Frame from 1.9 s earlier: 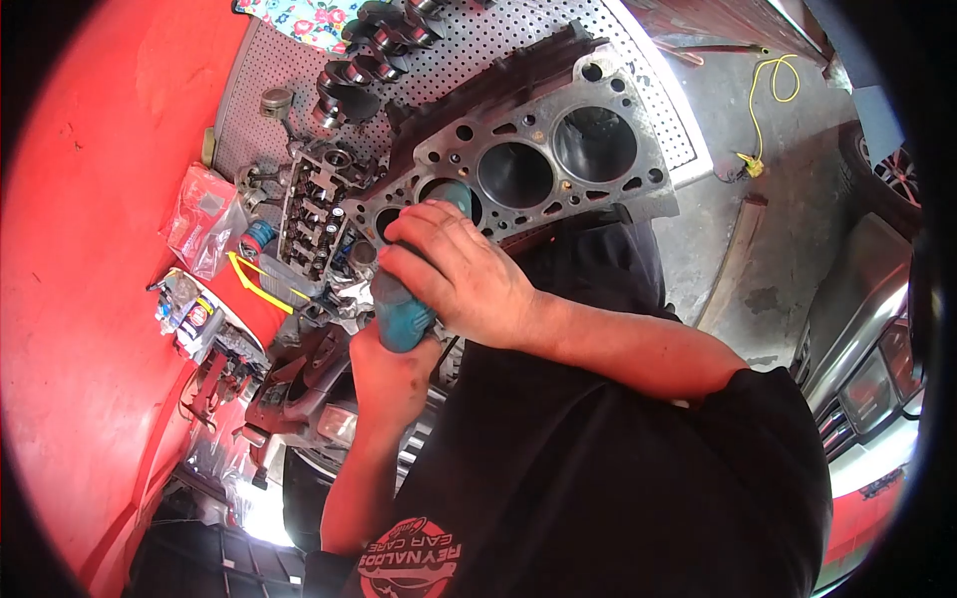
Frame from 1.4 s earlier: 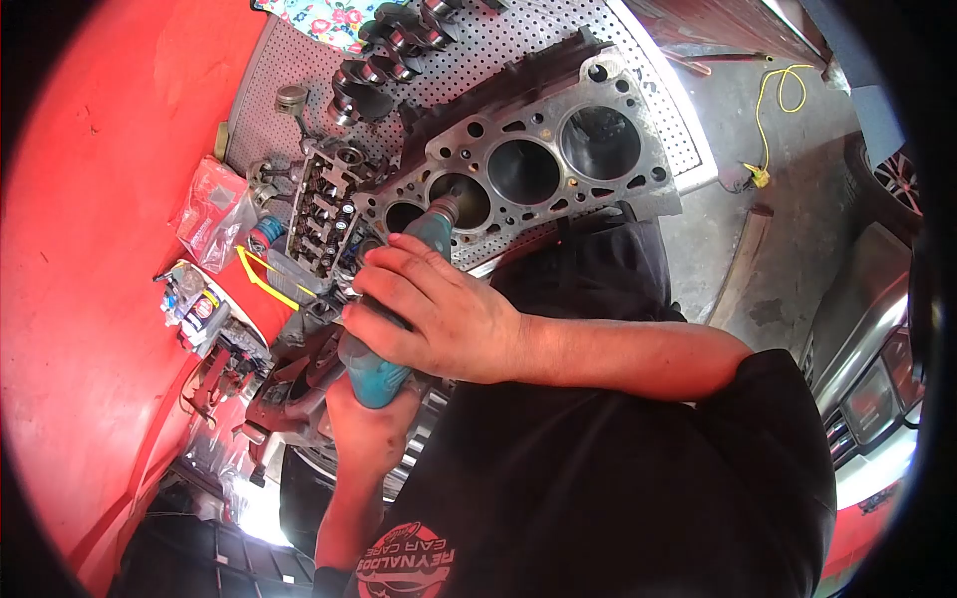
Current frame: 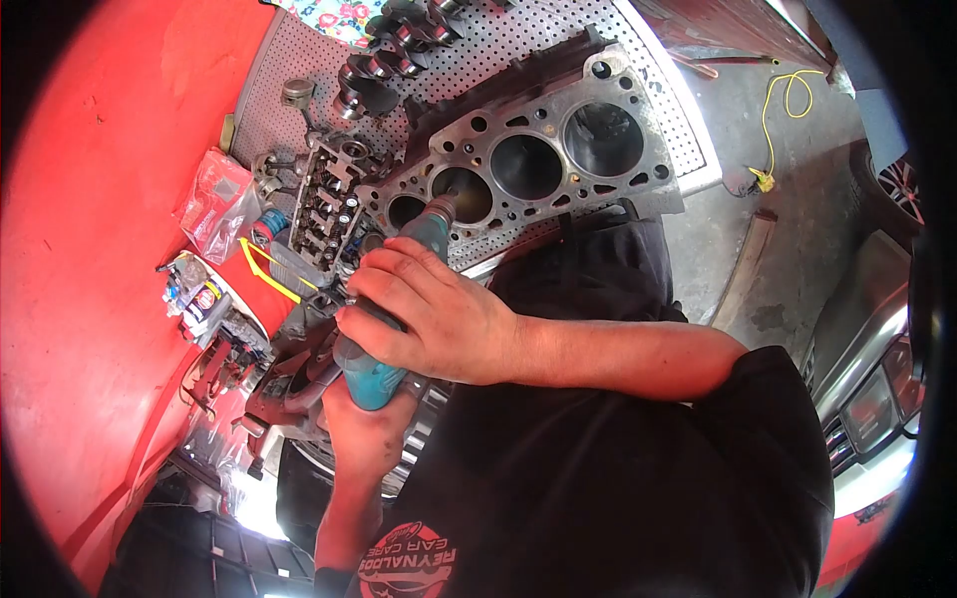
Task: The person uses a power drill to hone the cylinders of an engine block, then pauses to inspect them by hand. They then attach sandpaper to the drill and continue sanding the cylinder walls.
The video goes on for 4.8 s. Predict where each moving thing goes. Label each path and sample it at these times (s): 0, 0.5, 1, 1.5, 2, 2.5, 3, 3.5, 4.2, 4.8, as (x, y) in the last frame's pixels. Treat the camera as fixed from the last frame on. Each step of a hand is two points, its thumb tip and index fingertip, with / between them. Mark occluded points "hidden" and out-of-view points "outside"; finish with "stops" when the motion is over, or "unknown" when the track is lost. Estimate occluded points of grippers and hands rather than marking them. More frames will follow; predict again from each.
teal power drill: (392, 305) (398, 295) (412, 272) (429, 245) (427, 242) (423, 260) (390, 316) (384, 328) (390, 314) (402, 293)
left hand: (414, 383)/(390, 342) (420, 371)/(403, 345) (424, 342)/(419, 341) (436, 299)/(432, 297) (436, 298)/(431, 296) (429, 319)/(426, 317) (410, 388)/(402, 367) (405, 407)/(383, 359) (404, 388)/(397, 373) (414, 366)/(407, 360)
right hand: (387, 339)/(347, 315) (391, 331)/(355, 305) (409, 297)/(378, 268) (435, 251)/(408, 210) (436, 251)/(409, 208) (424, 275)/(398, 236) (391, 350)/(348, 332) (375, 364)/(332, 356) (388, 344)/(343, 324) (398, 325)/(362, 296)

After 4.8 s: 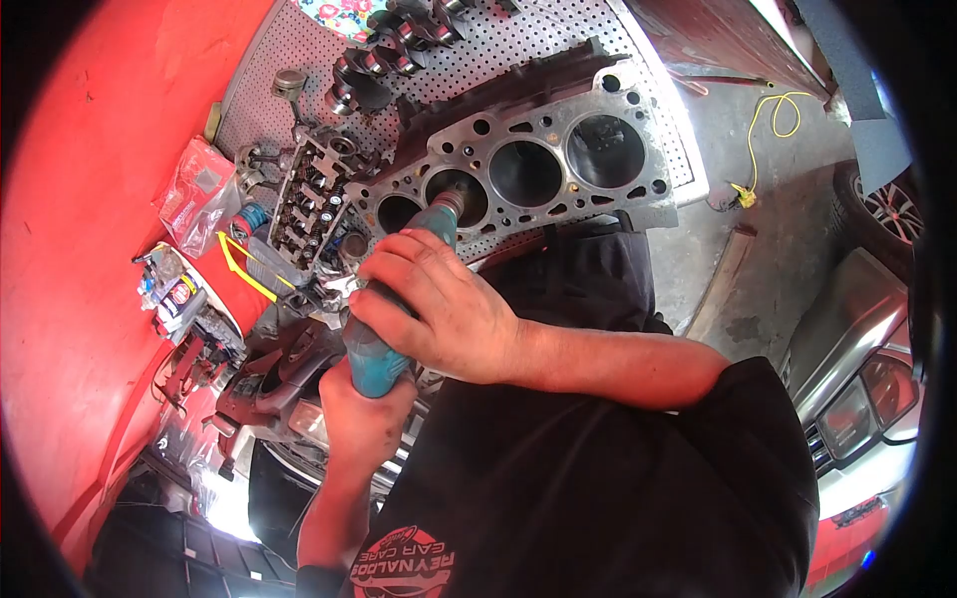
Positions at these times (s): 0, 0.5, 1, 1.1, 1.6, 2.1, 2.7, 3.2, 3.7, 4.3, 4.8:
teal power drill: (395, 296) (415, 262) (417, 244) (415, 246) (410, 246) (391, 307) (383, 319) (401, 305) (411, 274) (422, 249) (414, 244)
left hand: (404, 372)/(396, 366) (422, 317)/(414, 317) (419, 303)/(422, 297) (416, 301)/(420, 295) (418, 303)/(413, 283) (390, 386)/(383, 367) (379, 397)/(375, 374) (401, 377)/(398, 364) (413, 342)/(413, 333) (426, 304)/(429, 300) (419, 300)/(422, 295)
right hand: (391, 329)/(357, 298) (420, 271)/(396, 233) (423, 252)/(405, 207) (423, 253)/(406, 209) (409, 246)/(405, 199) (368, 361)/(342, 313) (370, 377)/(337, 334) (390, 357)/(366, 312) (408, 307)/(394, 263) (429, 261)/(414, 211) (423, 253)/(405, 202)

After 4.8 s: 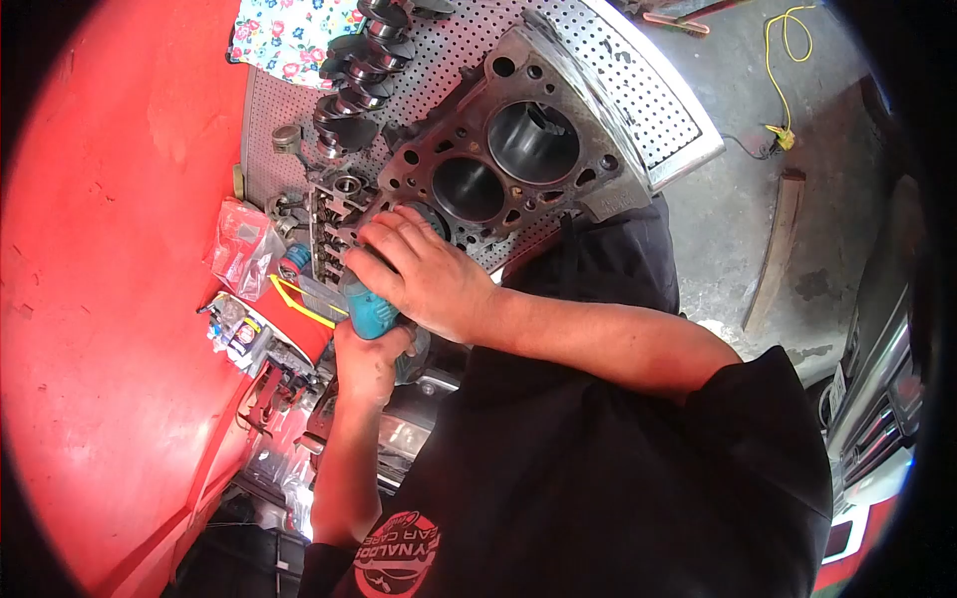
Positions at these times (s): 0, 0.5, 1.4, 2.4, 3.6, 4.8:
teal power drill: (381, 281) (363, 318) (346, 354) (346, 355) (350, 357) (343, 349)
left hand: (404, 328)/(407, 322) (383, 393)/(379, 372) (369, 430)/(355, 398) (370, 430)/(353, 399) (372, 426)/(356, 391) (365, 425)/(349, 384)
right hand: (386, 290)/(353, 251) (352, 359)/(315, 332) (333, 408)/(295, 382) stops

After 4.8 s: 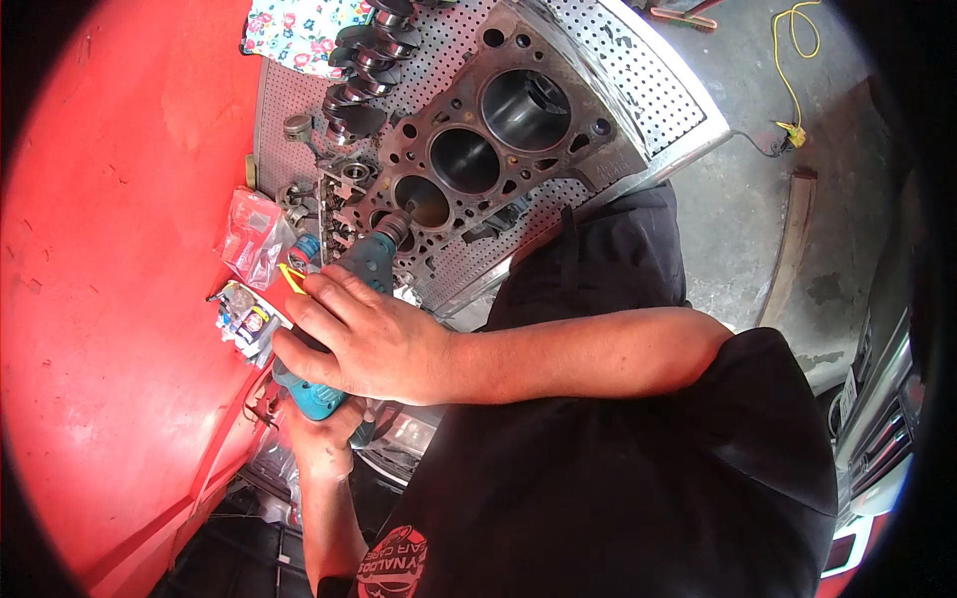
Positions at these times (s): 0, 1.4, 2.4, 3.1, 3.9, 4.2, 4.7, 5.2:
teal power drill: (338, 321) (424, 413) (547, 407) (466, 302) (464, 247) (464, 246) (480, 259) (480, 259)
left hand: (356, 401)/(343, 358) (460, 432)/(448, 409) (530, 426)/(540, 393) (480, 306)/(472, 311) (482, 236)/(460, 262) (480, 239)/(446, 265) (464, 261)/(430, 276) (383, 247)/(409, 207)

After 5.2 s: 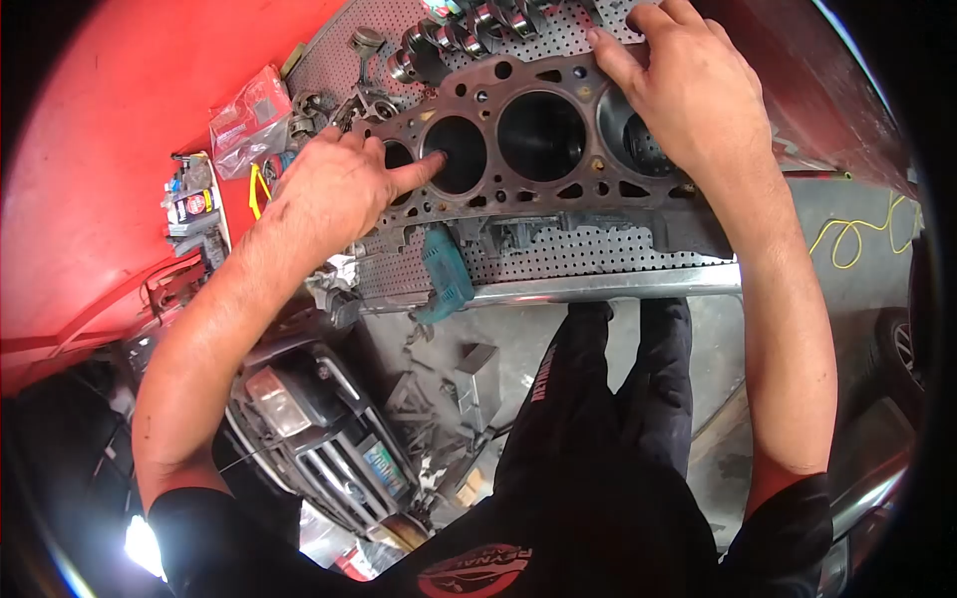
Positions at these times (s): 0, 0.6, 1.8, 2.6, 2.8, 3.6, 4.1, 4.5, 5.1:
left hand: (374, 184)/(431, 160) (374, 189)/(429, 164) (365, 259)/(367, 220) (565, 453)/(564, 447) (590, 427)/(589, 421) (633, 450)/(631, 448) (669, 446)/(667, 440) (762, 474)/(763, 470) (687, 477)/(683, 472)
right hand: (612, 43)/(653, 33) (618, 52)/(650, 45) (595, 42)/(631, 13) (448, 77)/(463, 27) (587, 82)/(614, 13) (452, 127)/(424, 88) (465, 95)/(429, 129) (521, 167)/(481, 147) (689, 497)/(665, 467)

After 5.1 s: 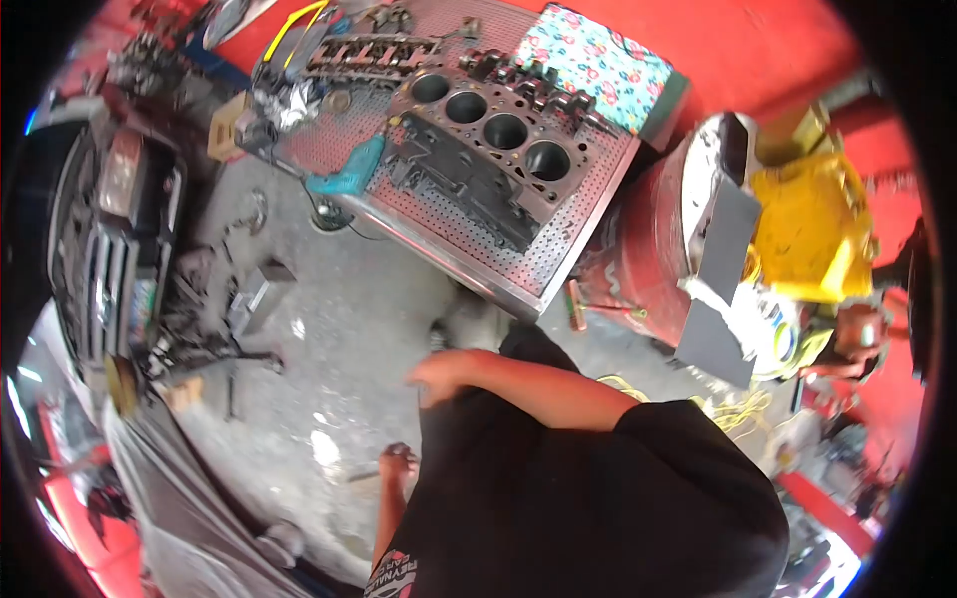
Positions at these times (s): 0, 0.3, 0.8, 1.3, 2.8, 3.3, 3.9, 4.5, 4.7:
left hand: (408, 449)/(405, 445) (362, 448)/(355, 441) (408, 112)/(445, 113) (424, 99)/(445, 113) (271, 372)/(271, 362) (297, 348)/(296, 347) (308, 198)/(314, 162) (335, 193)/(352, 164) (323, 187)/(343, 155)
right hand: (427, 412)/(413, 386) (498, 362)/(512, 344) (521, 396)/(531, 377) (528, 393)/(537, 377) (389, 322)/(405, 320) (418, 222)/(428, 223) (401, 413)/(408, 418) (318, 355)/(329, 361) (318, 340)/(331, 346)

